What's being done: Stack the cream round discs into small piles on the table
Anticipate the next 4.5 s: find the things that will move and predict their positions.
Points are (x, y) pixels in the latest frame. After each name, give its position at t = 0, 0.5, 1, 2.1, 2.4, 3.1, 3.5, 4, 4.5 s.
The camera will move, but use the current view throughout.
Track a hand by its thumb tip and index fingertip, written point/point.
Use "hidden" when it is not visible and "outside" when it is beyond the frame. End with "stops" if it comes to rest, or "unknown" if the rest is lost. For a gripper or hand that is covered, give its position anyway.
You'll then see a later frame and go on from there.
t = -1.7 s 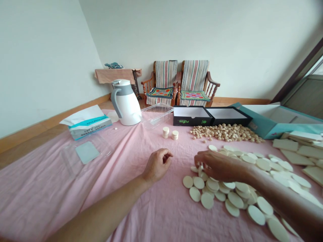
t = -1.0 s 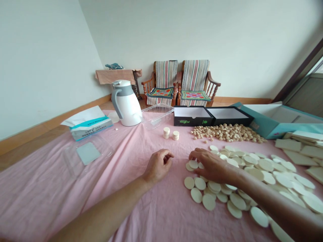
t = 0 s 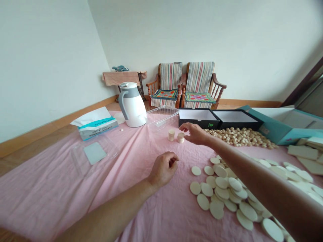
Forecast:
left hand: (175, 162)/(179, 162) (176, 160)/(178, 144) (181, 151)/(181, 136) (179, 150)/(179, 134) (179, 150)/(178, 134) (180, 150)/(178, 134) (179, 149)/(179, 135) (179, 149)/(178, 133) (179, 149)/(176, 133)
right hand: (185, 136)/(180, 131) (193, 144)/(186, 136) (191, 145)/(185, 136) (192, 144)/(186, 133) (191, 144)/(186, 134) (190, 146)/(183, 135) stops

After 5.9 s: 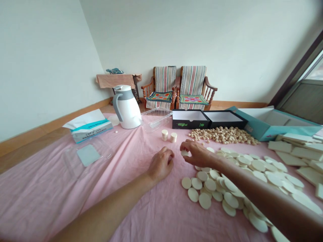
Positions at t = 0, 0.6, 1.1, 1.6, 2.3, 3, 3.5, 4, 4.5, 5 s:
cream round disc: (186, 153) (172, 134) stops
cream round disc: (186, 182) (186, 182) (186, 182) (186, 182) (167, 146) (168, 145) (168, 145) (168, 145) hidden hidden
cream round disc: (202, 175) (202, 175) (202, 175) (202, 175) (202, 175) (202, 175) (202, 173) (192, 167) (165, 143) (169, 143)
left hand: (170, 160)/(175, 159) (170, 162)/(174, 161) (171, 160)/(175, 159) (190, 189)/(191, 174) (168, 149)/(168, 145) (199, 180)/(200, 173) (200, 179)/(203, 174) (190, 171)/(195, 166) (166, 145)/(164, 143) (190, 170)/(190, 164)
right hand: (186, 156)/(182, 153) (171, 133)/(175, 132) (184, 135)/(188, 138) (208, 164)/(206, 165) (210, 167)/(203, 163) (212, 164)/(207, 163) (211, 166)/(206, 166) stops

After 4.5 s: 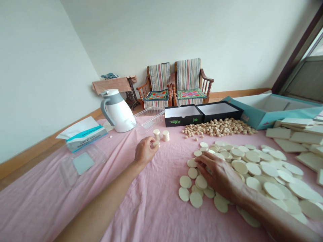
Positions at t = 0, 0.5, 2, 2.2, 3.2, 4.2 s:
cream round disc: hidden hidden hidden hidden (180, 155) (156, 144)
left hand: (157, 145)/(156, 144) (179, 169)/(179, 163) (156, 148)/(159, 141) (156, 148)/(158, 141) (179, 161)/(186, 153) (176, 168)/(179, 161)
right hand: (200, 164)/(195, 165) (200, 165)/(196, 164) (199, 165)/(195, 166) (199, 165)/(195, 165) (208, 153)/(204, 155) (209, 151)/(206, 152)

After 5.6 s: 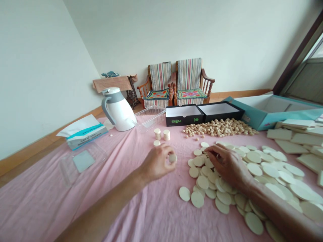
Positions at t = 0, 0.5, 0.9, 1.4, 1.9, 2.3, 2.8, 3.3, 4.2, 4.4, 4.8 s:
cream round disc: (173, 158) (156, 142) (157, 141) (157, 141) (157, 141) (157, 141) (157, 141) hidden hidden hidden hidden
cream round disc: (185, 194) (185, 194) (185, 194) (185, 194) (185, 194) (183, 186) (176, 168) (155, 139) stops
cream round disc: (197, 153) (197, 153) (197, 153) (197, 153) (197, 153) (197, 153) (197, 153) (197, 153) (197, 153) (197, 152) (182, 145)
left hand: (173, 162)/(175, 158) (158, 145)/(160, 140) (152, 149)/(156, 151) (152, 148)/(158, 151) (171, 182)/(174, 175) (181, 191)/(185, 187) (175, 172)/(177, 170) (155, 142)/(154, 140) (191, 156)/(200, 153) (195, 155)/(205, 153) (180, 150)/(185, 146)

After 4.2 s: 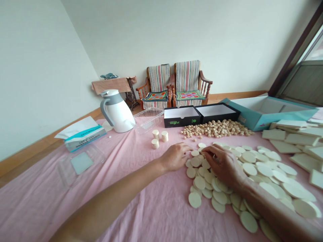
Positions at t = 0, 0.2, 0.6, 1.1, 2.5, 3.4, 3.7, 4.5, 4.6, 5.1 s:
cream round disc: (195, 153) (194, 153) (179, 146) (152, 140) (154, 140) hidden hidden hidden hidden hidden
cream round disc: hidden hidden hidden hidden (172, 158) (154, 139) (154, 139) hidden hidden hidden
cream round disc: hidden hidden (188, 165) (188, 165) (188, 165) (188, 165) (188, 165) (169, 144) (160, 138) (153, 138)
left hand: (188, 157)/(197, 153) (192, 155)/(201, 153) (177, 151)/(182, 147) (153, 143)/(152, 140) (169, 163)/(173, 156) (157, 142)/(156, 137) (184, 166)/(185, 160) (169, 149)/(172, 142) (159, 142)/(160, 134) (153, 140)/(153, 133)

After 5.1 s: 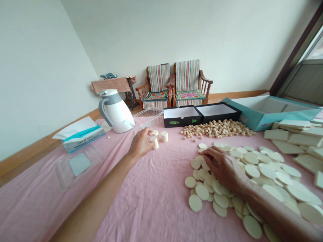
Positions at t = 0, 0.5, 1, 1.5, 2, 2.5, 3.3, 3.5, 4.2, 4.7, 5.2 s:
cream round disc: (190, 182) (191, 183) (190, 184) (161, 166) (141, 150) (142, 150) (142, 150) (142, 150) (142, 150) (142, 150) hidden
cream round disc: (195, 164) (195, 164) (195, 164) (195, 164) (195, 164) (195, 164) (195, 165) (190, 166) (180, 167) (140, 146) (143, 149)
left hand: (153, 141)/(153, 133) (188, 189)/(195, 184) (191, 191)/(195, 182) (160, 171)/(162, 164) (141, 154)/(144, 147) (163, 160)/(165, 160) (192, 167)/(194, 167) (184, 168)/(190, 167) (179, 171)/(183, 168) (142, 150)/(141, 148) (145, 151)/(144, 149)

